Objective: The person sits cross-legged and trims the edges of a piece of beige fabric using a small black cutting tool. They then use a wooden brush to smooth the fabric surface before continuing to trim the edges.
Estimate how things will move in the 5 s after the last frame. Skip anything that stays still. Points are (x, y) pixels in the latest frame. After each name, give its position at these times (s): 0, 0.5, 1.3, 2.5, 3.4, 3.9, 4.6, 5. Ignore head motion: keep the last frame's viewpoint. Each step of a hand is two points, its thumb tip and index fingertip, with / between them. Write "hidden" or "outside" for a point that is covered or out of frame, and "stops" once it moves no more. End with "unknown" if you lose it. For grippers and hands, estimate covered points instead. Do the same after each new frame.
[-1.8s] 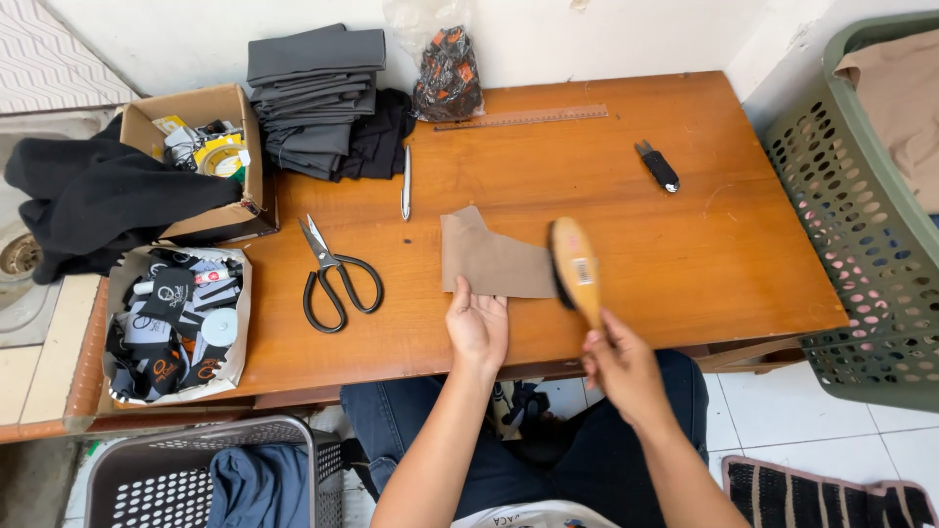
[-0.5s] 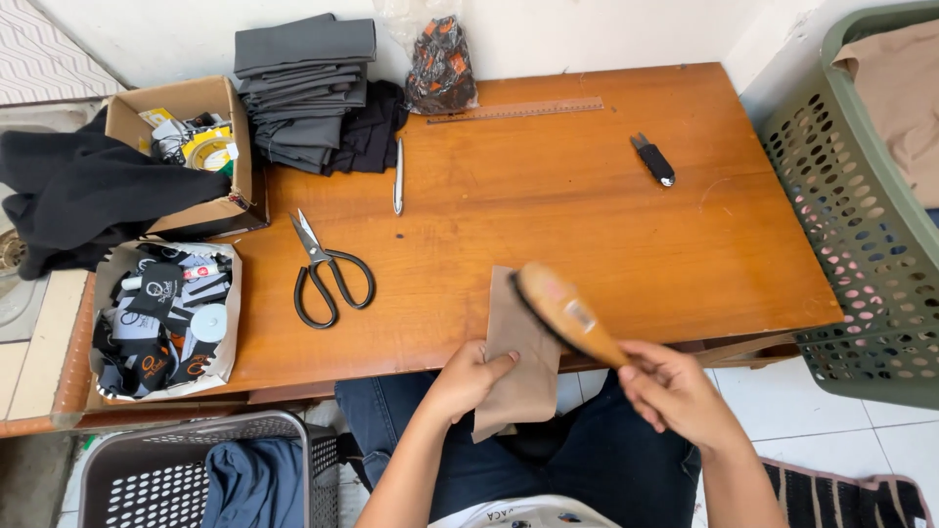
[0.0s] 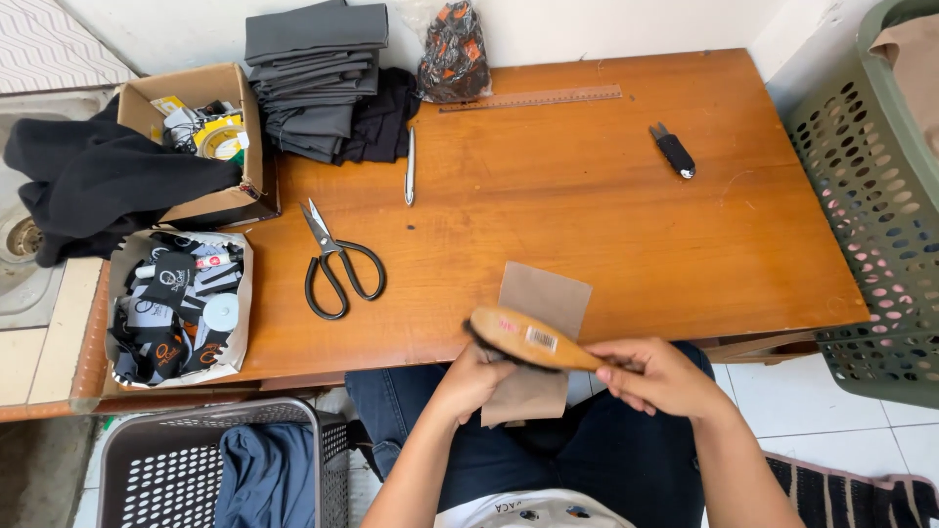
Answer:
beige fabric piece: (534, 326) (533, 344) (530, 346) (485, 292) (509, 261) (493, 264) (511, 217) (546, 219)
wooden brush with black bristles: (541, 343) (569, 273) (573, 320) (579, 324) (604, 234) (634, 190) stops
small black thread snips: (673, 151) (673, 151) (673, 151) (673, 151) (673, 151) (681, 137) (578, 172) (585, 168)
left hand: (512, 364)/(520, 364) (517, 354)/(523, 368) (522, 343)/(531, 358) (482, 312)/(482, 291) (493, 267)/(484, 221) (479, 295)/(478, 236) (441, 182)/(437, 154) (501, 205)/(505, 184)
right hand: (601, 374)/(583, 353) (612, 320)/(604, 301) (625, 367)/(613, 339) (618, 382)/(612, 360) (641, 255)/(640, 230) (682, 149)/(696, 132) (541, 204)/(570, 183) (554, 198)/(575, 183)

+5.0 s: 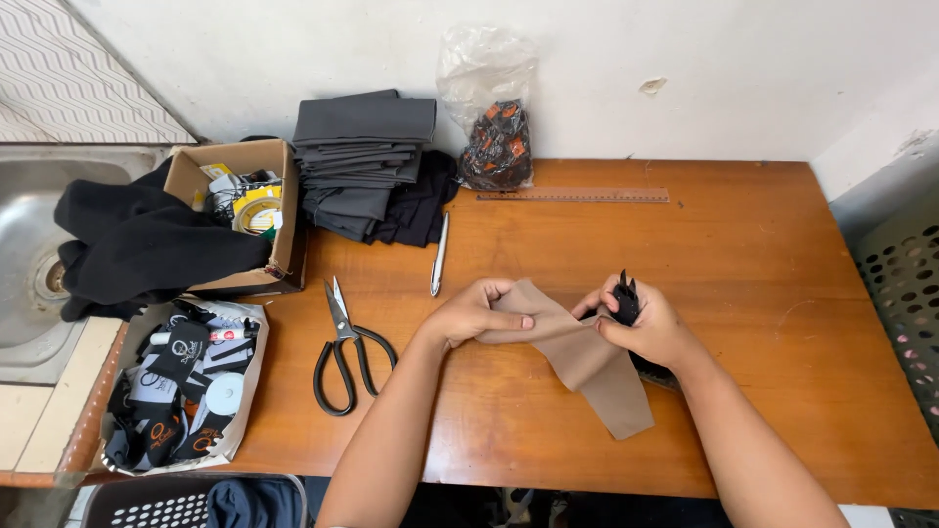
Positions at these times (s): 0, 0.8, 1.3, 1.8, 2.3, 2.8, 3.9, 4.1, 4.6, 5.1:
beige fabric piece: (577, 349) (543, 314) (528, 295) (530, 296) (532, 299) stops
small black thread snips: (625, 299) (590, 277) (576, 268) (565, 280) (563, 279) (558, 277) stops
left hand: (529, 327)/(536, 303) (531, 283)/(521, 272) (548, 287)/(526, 269) (552, 278)/(525, 264) (544, 281)/(516, 271) stops
right hand: (587, 324)/(612, 315) (562, 300)/(584, 292) (574, 261)/(568, 279) (553, 276)/(553, 285) (553, 272)/(561, 292) (556, 270)/(560, 295) stops

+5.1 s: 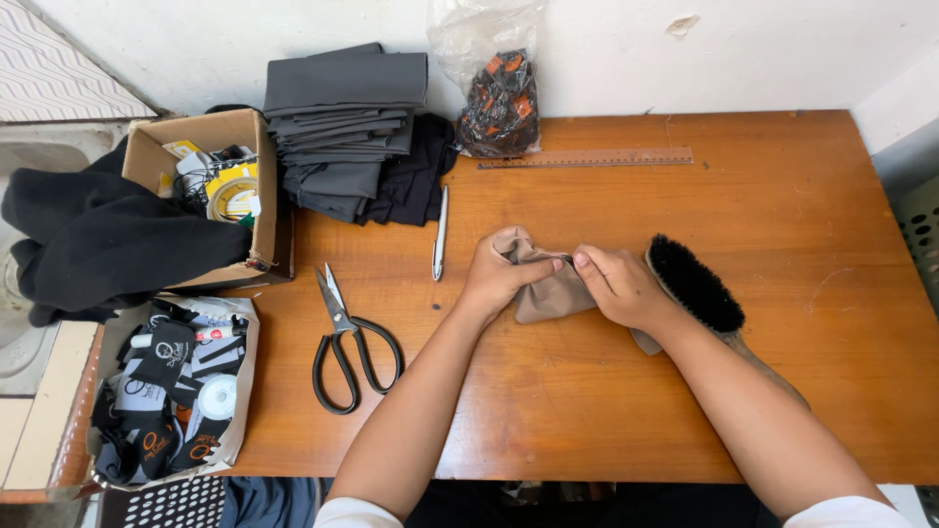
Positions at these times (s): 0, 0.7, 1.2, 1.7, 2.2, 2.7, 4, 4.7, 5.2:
beige fabric piece: (550, 292) (549, 288) (548, 290) (548, 289) (562, 297) (568, 310) (569, 314) stops
small black thread snips: (574, 261) (573, 259) (572, 259) (576, 255) (600, 251) (584, 265) stops
left hand: (561, 270)/(532, 258) (560, 260)/(553, 249) (563, 261)/(557, 250) (558, 260)/(555, 244) (564, 271)/(560, 260) (587, 282)/(587, 276) (576, 271)/(582, 279) stops
right hand: (578, 251)/(587, 283) (582, 247)/(587, 283) (579, 250)/(586, 282) (585, 245)/(590, 281) (606, 240)/(600, 272) (596, 257)/(582, 285) stops

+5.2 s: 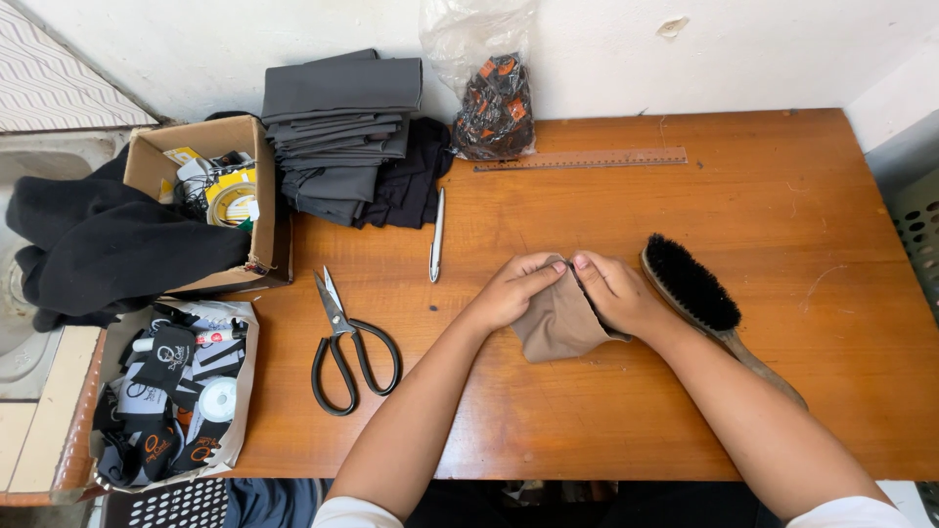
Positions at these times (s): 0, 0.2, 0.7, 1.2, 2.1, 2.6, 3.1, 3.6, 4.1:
left hand: (564, 269)/(575, 280) (565, 268)/(575, 281) (566, 265)/(572, 282) (569, 265)/(577, 283) (567, 267)/(579, 282) (568, 267)/(580, 286) (563, 271)/(572, 285) (568, 291)/(577, 289) (569, 294)/(579, 290)
right hand: (583, 258)/(578, 286) (583, 258)/(577, 285) (584, 258)/(571, 280) (583, 256)/(580, 285) (585, 259)/(573, 280) (583, 258)/(570, 277) stops

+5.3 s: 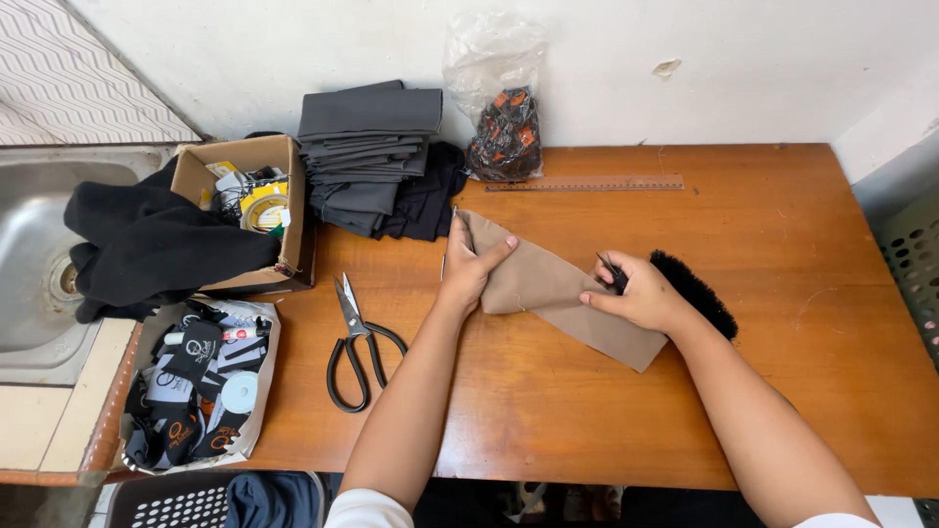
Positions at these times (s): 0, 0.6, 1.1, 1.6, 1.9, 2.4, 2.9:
beige fabric piece: (547, 289) (540, 272) (556, 268) (566, 292) (563, 293) (560, 301) (557, 304)
small black thread snips: (613, 274) (643, 255) (635, 260) (624, 267) (621, 270) (597, 270) (604, 272)
left hand: (516, 239)/(486, 219) (499, 219)/(446, 205) (521, 237)/(526, 233) (565, 279)/(546, 257) (553, 271)/(536, 229) (555, 273)/(537, 268) (556, 265)/(537, 265)
right hand: (588, 298)/(615, 284) (600, 274)/(638, 265) (603, 283)/(632, 271) (594, 293)/(617, 281) (593, 293)/(615, 283) (607, 256)/(596, 284) (596, 266)/(605, 284)

